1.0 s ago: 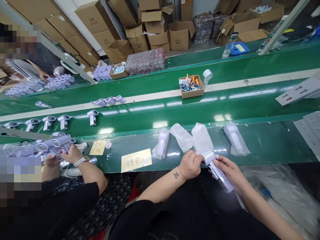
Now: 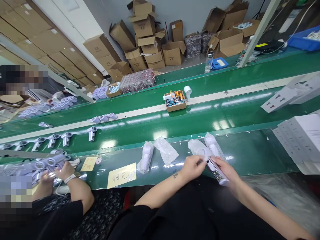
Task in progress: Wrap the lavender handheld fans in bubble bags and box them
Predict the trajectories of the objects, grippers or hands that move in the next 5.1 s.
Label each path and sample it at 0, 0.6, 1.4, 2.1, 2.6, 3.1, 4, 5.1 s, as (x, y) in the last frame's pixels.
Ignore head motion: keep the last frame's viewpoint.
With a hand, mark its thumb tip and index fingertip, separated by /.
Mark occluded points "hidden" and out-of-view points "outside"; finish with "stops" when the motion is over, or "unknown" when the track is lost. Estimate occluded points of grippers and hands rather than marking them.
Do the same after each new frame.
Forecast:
lavender handheld fan: (214, 168) (220, 162) (222, 146) (245, 148) hidden hidden hidden hidden
clear bubble bag: (198, 149) (216, 161) (220, 146) (242, 149) hidden hidden hidden hidden
bubble-wrapped lavender fan: (214, 145) (214, 145) (214, 145) (214, 145) (214, 145) (214, 145) (230, 133) hidden
small white product box: hidden outside (317, 133) (258, 142) (252, 106) (270, 96) stops
small white product box: hidden hidden outside outside outside outside (266, 139) (239, 94)
small white product box: hidden hidden hidden hidden hidden (300, 142) (300, 142) (277, 149)
left hand: (204, 163)/(205, 164) (213, 170)/(211, 153) (214, 134)/(210, 133) (247, 157)/(252, 145) (246, 118)/(242, 118) (250, 117)/(253, 116) (234, 131)/(229, 126) (226, 108)/(227, 107)
right hand: (210, 157)/(213, 160) (231, 164)/(229, 167) (304, 144)/(317, 145) (246, 153)/(253, 143) outside unknown

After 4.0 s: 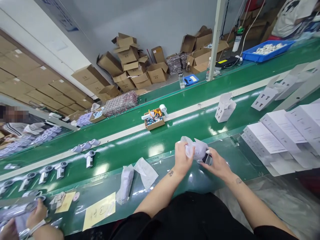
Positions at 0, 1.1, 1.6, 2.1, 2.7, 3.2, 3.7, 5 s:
small white product box: (206, 158) (193, 113) (176, 129) stops
small white product box: (265, 145) (246, 159) (188, 162) (165, 168) (170, 155) (173, 146) (194, 122) (194, 122)
lavender handheld fan: hidden hidden hidden hidden (124, 179) (124, 179) (125, 178) (158, 205)
left hand: (195, 148)/(191, 143) (194, 122)/(196, 121) (143, 183)/(148, 171) unknown
right hand: (203, 161)/(207, 150) (247, 165)/(251, 167) (183, 175)/(185, 170) (151, 184)/(147, 177) (151, 184)/(146, 172) (159, 166)/(158, 153) unknown

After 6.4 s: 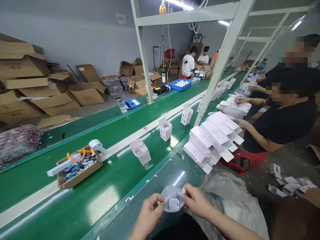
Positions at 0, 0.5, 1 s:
clear bubble bag: (173, 199) (172, 193) (139, 220)
small white product box: (197, 157) (197, 157) (179, 176)
lavender handheld fan: (173, 203) (169, 196) (142, 213)
left hand: (165, 202)/(163, 206) (165, 192)/(165, 191) (131, 201)/(132, 200)
right hand: (181, 197)/(186, 199) (194, 168)/(198, 169) (187, 185)/(190, 183)

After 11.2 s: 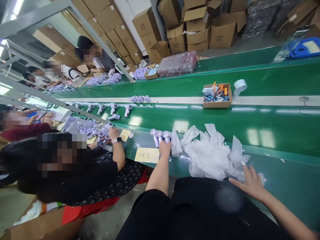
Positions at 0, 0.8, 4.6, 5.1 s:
lavender handheld fan: (166, 138) (203, 158) stops
left hand: (170, 142)/(168, 143) (180, 145)/(181, 141) (287, 224)/(287, 213) (160, 140)/(155, 139)
right hand: (231, 177)/(244, 164) (229, 168)/(231, 155) unknown

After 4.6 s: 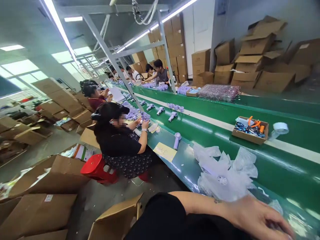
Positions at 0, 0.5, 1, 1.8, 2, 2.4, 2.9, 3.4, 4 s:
lavender handheld fan: (177, 140) (178, 138) (222, 150) (314, 234) outside outside outside outside (282, 237)
clear bubble bag: hidden hidden (249, 153) (268, 172) (281, 165) (267, 180) stops
clear bubble bag: hidden hidden hidden hidden hidden hidden (256, 198) (247, 188) (233, 186)
left hand: outside (182, 141)/(178, 139) (222, 155)/(220, 160) (270, 167)/(264, 158) (271, 167)/(273, 165) (300, 227)/(291, 206) (251, 191)/(252, 191) (237, 170)/(235, 171) (232, 168)/(231, 164)

